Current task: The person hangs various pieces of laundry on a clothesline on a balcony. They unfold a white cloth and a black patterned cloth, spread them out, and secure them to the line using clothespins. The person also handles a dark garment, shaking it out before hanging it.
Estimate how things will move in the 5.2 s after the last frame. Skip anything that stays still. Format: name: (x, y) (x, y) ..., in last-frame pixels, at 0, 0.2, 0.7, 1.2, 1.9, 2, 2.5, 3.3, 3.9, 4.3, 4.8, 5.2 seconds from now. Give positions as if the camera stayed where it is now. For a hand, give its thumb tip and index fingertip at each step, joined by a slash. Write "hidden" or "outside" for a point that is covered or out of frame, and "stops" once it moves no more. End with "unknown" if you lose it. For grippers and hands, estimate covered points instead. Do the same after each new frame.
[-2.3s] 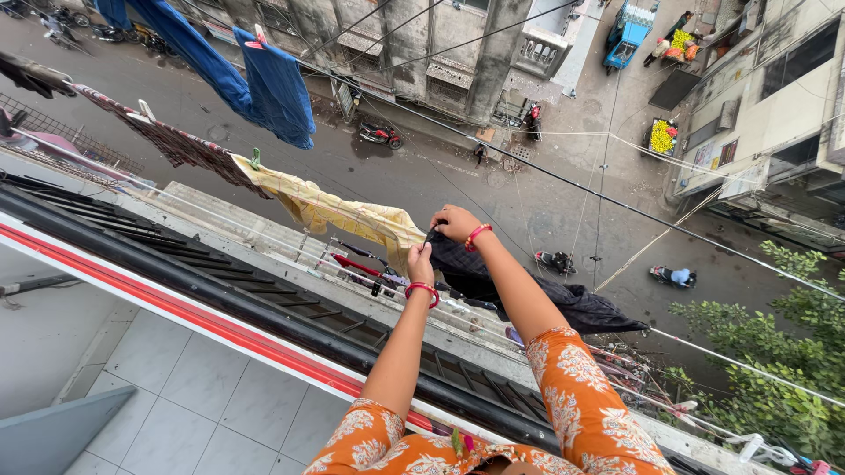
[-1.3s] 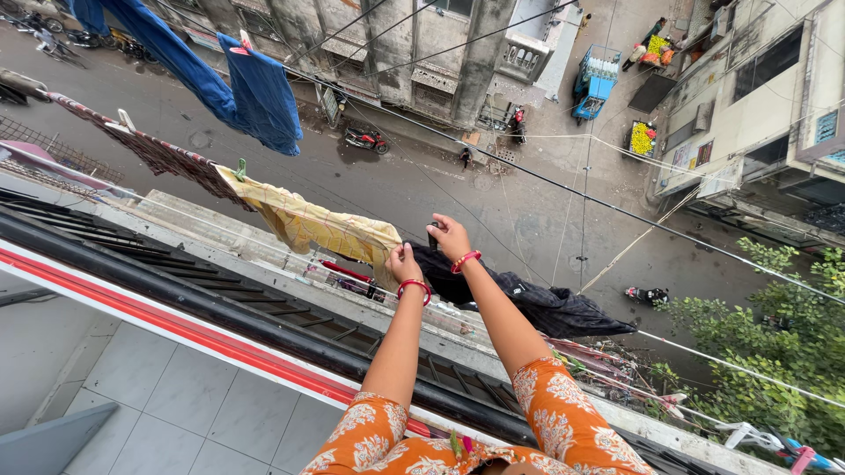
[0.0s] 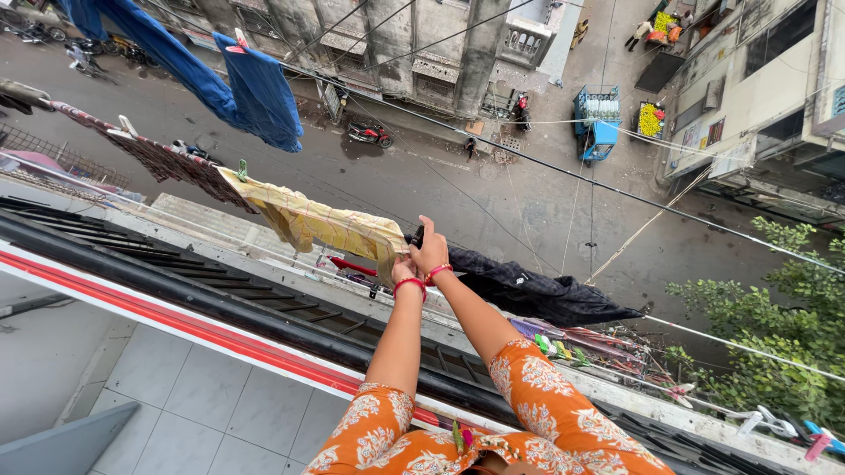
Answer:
dark checked garment: (522, 289) (517, 294) (485, 265) (491, 263) (478, 260) (479, 262) (456, 263) (453, 265) (449, 262) (456, 255) (515, 266) (515, 266)
green clothespin: hidden hidden hidden hidden hidden hidden hidden (581, 332) (587, 296) outside stops
left hand: (408, 253)/(394, 247) (409, 252)/(404, 240) (423, 240)/(410, 246) (437, 230)/(437, 228) (430, 259)/(424, 265) (429, 268)/(409, 270) (517, 282)/(514, 273) (509, 290)/(521, 281) (501, 299)/(519, 279) (509, 284)/(517, 273) (558, 468)/(571, 474) outside
right hand: (412, 246)/(423, 217) (409, 250)/(420, 219) (615, 292)/(618, 298) (621, 272)/(617, 271) (616, 273)/(630, 272) (602, 292)/(618, 285) (584, 300)/(585, 292) (566, 339)/(573, 322) (565, 301)/(574, 280) (634, 364)/(682, 360) outside outside

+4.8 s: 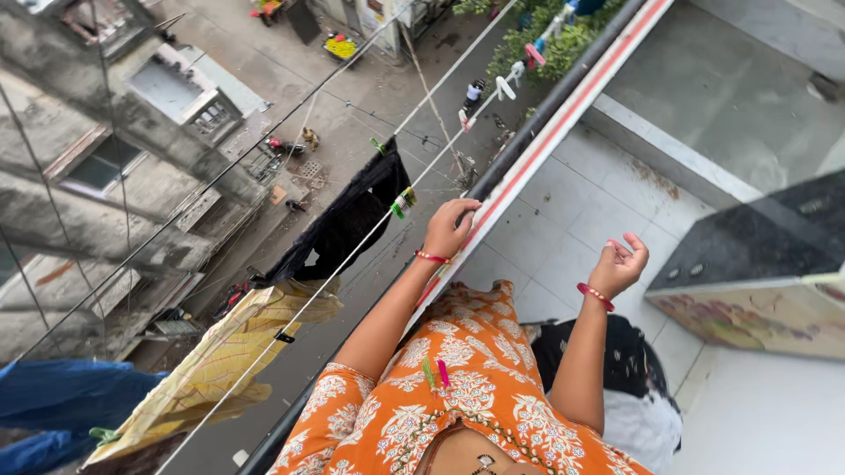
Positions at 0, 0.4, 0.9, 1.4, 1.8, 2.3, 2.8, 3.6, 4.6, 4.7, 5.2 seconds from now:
white cloth: (640, 429) (640, 429) (770, 392) (838, 406) outside outside outside (723, 404) (765, 440) (809, 456) (668, 378)
left hand: (468, 215)/(475, 206) (564, 277)/(575, 269) (638, 343)/(644, 335) (658, 344)/(657, 336) (761, 408)/(785, 367) outside outside (581, 319)/(595, 292) (506, 294)/(518, 300) (488, 285)/(508, 273) (596, 294)/(609, 281)
right hand: (609, 243)/(627, 235) (698, 362)/(714, 364) (695, 352)/(731, 388) (828, 419)/(817, 410) outside (827, 439)/outside outside (768, 385)/(766, 375) outside outside (757, 311)/(749, 264)

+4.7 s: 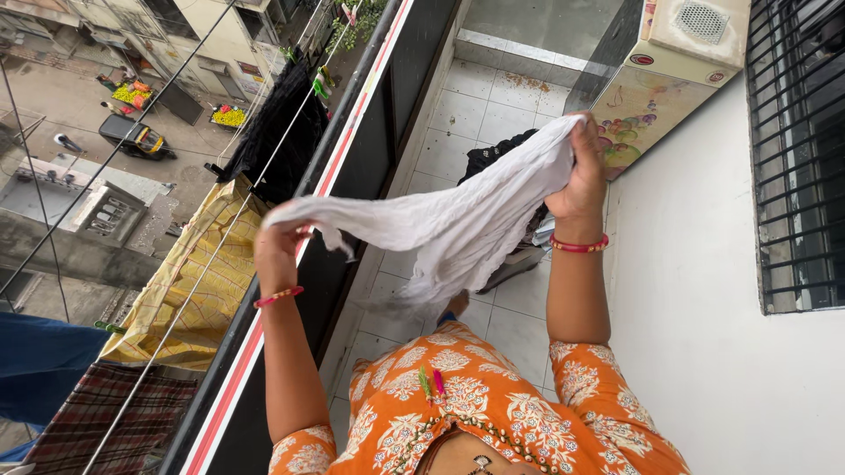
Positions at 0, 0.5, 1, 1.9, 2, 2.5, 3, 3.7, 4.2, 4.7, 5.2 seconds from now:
white cloth: (456, 224) (362, 212) (388, 259) (355, 249) (355, 238) (386, 222) (384, 117) (437, 35) outside outside outside
left hand: (271, 221)/(294, 207) (396, 201)/(410, 189) (376, 180)/(378, 167) (177, 253)/(202, 249) (156, 270)/(176, 259) (247, 221)/(252, 221) (309, 96)/(258, 33) (386, 26)/outside outside outside (466, 29)/outside
right hand: (581, 123)/(566, 127) (351, 125)/(346, 95) (411, 272)/(408, 262) (518, 114)/(499, 120) (525, 115)/(513, 101) (489, 101)/(477, 89) (462, 13)/outside outside outside outside outside

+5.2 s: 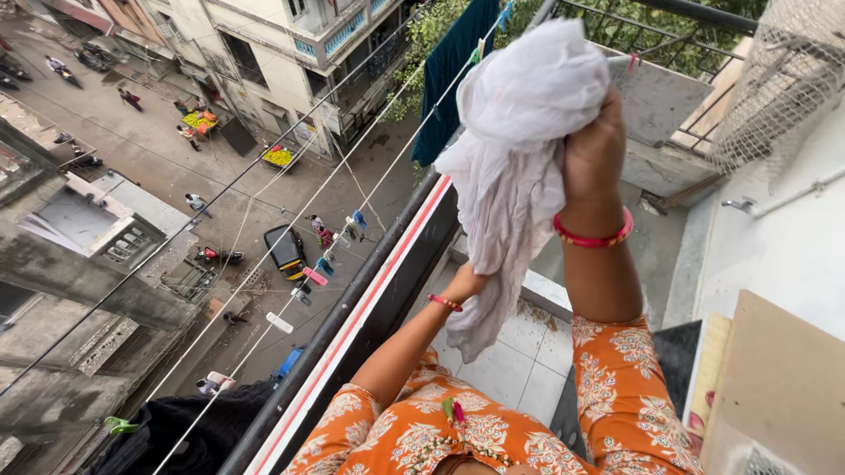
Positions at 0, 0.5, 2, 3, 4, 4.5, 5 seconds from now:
white cloth: (515, 158) (409, 157) (346, 220) (317, 329) (336, 308) (351, 252) (351, 266)
left hand: (501, 294)/(476, 242) (354, 227)/(322, 201) (319, 392)/(301, 379) (358, 393)/(339, 369) (189, 474)/(179, 450) (211, 459)/(240, 394) (171, 471)/(197, 434)
right hand: (579, 90)/(577, 68) (550, 74)/(528, 57) (379, 152)/(354, 145) (320, 309)/(305, 303) (411, 175)/(393, 141) (437, 119)/(422, 88) (443, 107)/(431, 70)

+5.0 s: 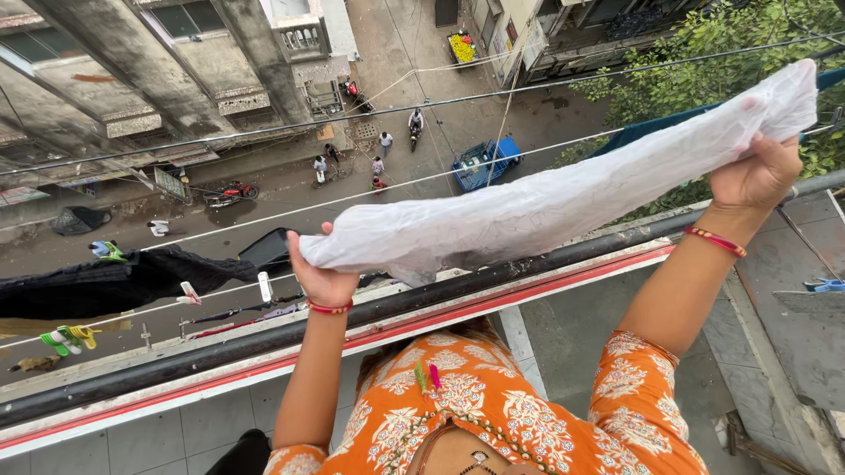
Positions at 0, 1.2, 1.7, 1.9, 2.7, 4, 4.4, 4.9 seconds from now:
white cloth: (535, 208) (508, 186) (530, 216) (504, 224) (499, 231) (519, 233) (504, 218) (517, 217)
left hand: (291, 237)/(326, 229) (209, 261)/(222, 232) (364, 226)/(370, 237) (413, 235)/(397, 248) (356, 295)/(348, 296) (343, 258)/(356, 241) (288, 259)/(313, 236) (324, 257)/(328, 267)
right hand: (756, 138)/(783, 90) (753, 117)/(790, 39) (671, 128)/(686, 89) (584, 192)/(584, 163) (594, 174)/(603, 138) (705, 136)/(701, 139) (709, 134)/(691, 136) (724, 139)/(722, 134)

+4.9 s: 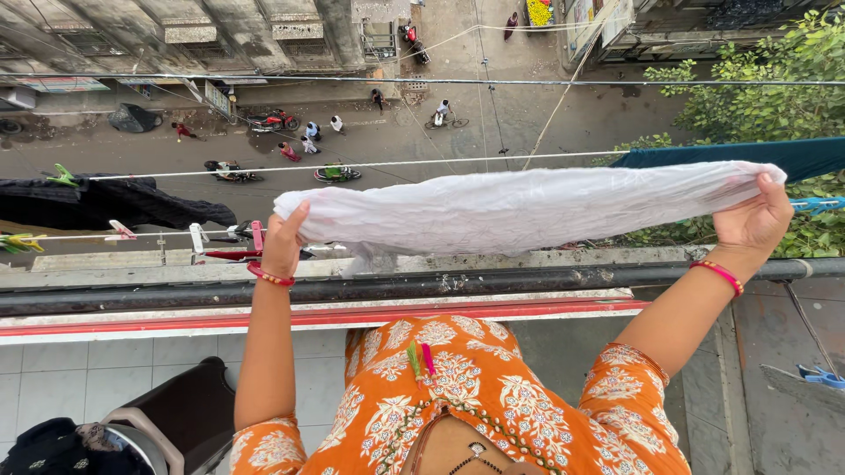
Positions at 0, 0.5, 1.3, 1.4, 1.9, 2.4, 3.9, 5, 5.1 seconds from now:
white cloth: (515, 211) (507, 211) (488, 206) (487, 205) (502, 214) (456, 230) (466, 146) (464, 161) (455, 180)
left hand: (310, 207)/(315, 218) (314, 217)/(326, 198) (252, 182)/(258, 175) (263, 190)/(249, 158) (257, 205)/(258, 192) (175, 248)/(176, 253) (352, 8)/outside (366, 165)/(368, 141) (373, 192)/(381, 171)
right hand: (764, 179)/(764, 172) (802, 167)/(787, 172) (740, 164)/(747, 144) (749, 159)/(754, 145) (781, 174)/(772, 173) (712, 232)/(718, 216) (621, 26)/outside (575, 110)/(600, 80) (535, 138)/(549, 116)

